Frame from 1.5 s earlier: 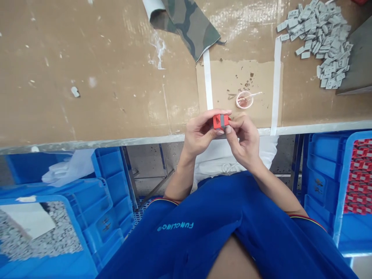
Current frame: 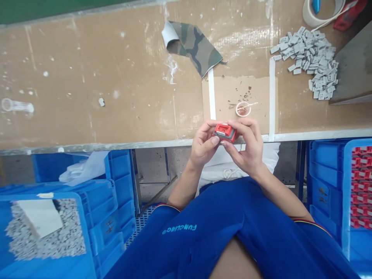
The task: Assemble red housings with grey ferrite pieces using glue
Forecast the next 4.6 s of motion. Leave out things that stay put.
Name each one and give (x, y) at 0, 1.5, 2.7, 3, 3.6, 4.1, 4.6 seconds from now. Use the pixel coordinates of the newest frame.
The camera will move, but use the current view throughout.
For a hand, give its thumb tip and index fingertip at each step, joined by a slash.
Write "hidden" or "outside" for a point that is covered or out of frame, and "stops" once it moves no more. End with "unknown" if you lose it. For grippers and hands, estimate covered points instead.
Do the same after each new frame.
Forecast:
red plastic housing: (225, 132) (250, 167) (266, 167) outside outside hidden hidden
left hand: (221, 138)/(223, 125) (251, 183)/(255, 154) (259, 177)/(269, 155) (324, 155)/(318, 135) (327, 134)/(308, 129) (328, 147)/(310, 141) (295, 143)/(275, 137)
right hand: (222, 140)/(226, 122) (253, 180)/(253, 154) (278, 190)/(277, 186) outside outside outside outside

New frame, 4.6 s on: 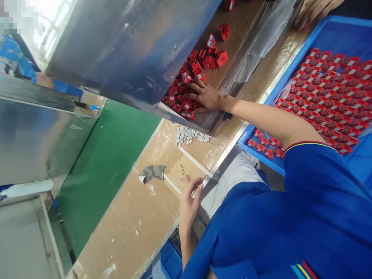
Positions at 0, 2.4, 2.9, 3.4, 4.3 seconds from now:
bunch of red housings: hidden hidden hidden (168, 178) (151, 173)
left hand: (202, 184)/(203, 181) (149, 202)/(155, 201) (152, 208)/(160, 201) (165, 213)/(172, 206) (170, 220)/(175, 212)

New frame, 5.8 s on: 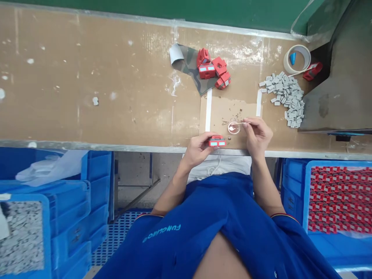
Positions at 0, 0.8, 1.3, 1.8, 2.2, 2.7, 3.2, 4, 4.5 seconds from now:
red plastic housing: (217, 141) (219, 142) (219, 142) (217, 142) (217, 142) (218, 144) (214, 150) stops
thin white glue applicator stick: (238, 123) (230, 140) (228, 140) (238, 129) stops
small grey ferrite piece: hidden hidden hidden hidden hidden hidden (230, 148) (220, 148) (223, 150)
left hand: (219, 147)/(220, 137) (220, 147)/(222, 138) (219, 147)/(222, 137) (218, 147)/(220, 136) (218, 147)/(220, 133) (219, 149)/(223, 135) (216, 156)/(221, 141) (218, 154)/(223, 141) (219, 153)/(223, 140)
right hand: (244, 123)/(242, 123) (236, 143)/(237, 141) (234, 143)/(235, 140) (242, 129)/(240, 121) (277, 105)/(273, 103) (273, 111)/(270, 112) (230, 151)/(230, 148) (222, 149)/(221, 155) (222, 151)/(223, 152)

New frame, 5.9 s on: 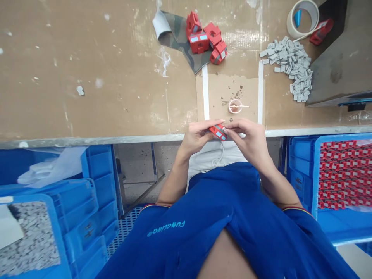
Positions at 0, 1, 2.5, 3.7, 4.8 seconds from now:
red plastic housing: (218, 132) (218, 124) (217, 127) (216, 125) (219, 137)
left hand: (219, 134)/(224, 121) (224, 138)/(222, 115) (221, 138)/(222, 120) (220, 138)/(221, 120) (221, 151)/(220, 130)
right hand: (226, 129)/(223, 129) (225, 130)/(221, 130) (223, 134)/(219, 136) (221, 132)/(219, 134) (218, 152)/(221, 127)

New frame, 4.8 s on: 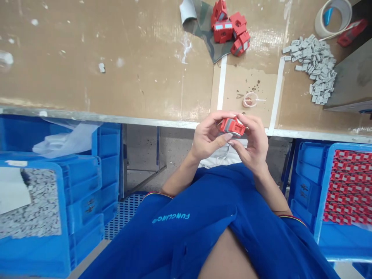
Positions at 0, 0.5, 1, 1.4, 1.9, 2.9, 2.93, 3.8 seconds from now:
red plastic housing: (232, 126) (235, 142) (243, 142) (240, 138) (247, 141) (239, 141) (237, 141) (240, 138)
left hand: (233, 140)/(235, 119) (233, 151)/(235, 130) (237, 152)/(240, 144) (235, 148)/(234, 144) (242, 161)/(246, 130) (243, 156)/(251, 134) (243, 157)/(250, 133) (245, 158)/(252, 131)
right hand: (229, 141)/(236, 115) (229, 148)/(241, 120) (237, 148)/(237, 128) (231, 146)/(231, 127) (243, 152)/(246, 126) (244, 146)/(242, 144) (243, 145)/(241, 144) (245, 145)/(241, 139)

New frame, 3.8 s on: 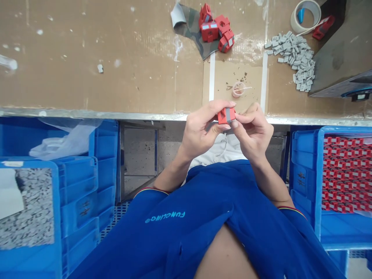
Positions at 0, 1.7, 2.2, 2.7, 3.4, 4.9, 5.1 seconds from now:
red plastic housing: (226, 115) outside hidden hidden hidden hidden hidden
red plastic housing: (209, 31) (209, 31) (204, 31) (196, 64) (214, 95) (224, 104) (224, 105)
thin white glue applicator stick: (244, 89) (244, 89) (244, 89) (244, 89) (241, 86) (246, 86) (236, 93)
left hand: (231, 131)/(236, 107) (219, 64)/(219, 31) (209, 41)/(207, 25) (208, 70)/(198, 59) (219, 102)/(216, 90) (229, 109)/(228, 102) (229, 109)/(229, 103)
right hand: (231, 121)/(229, 120) outside unknown

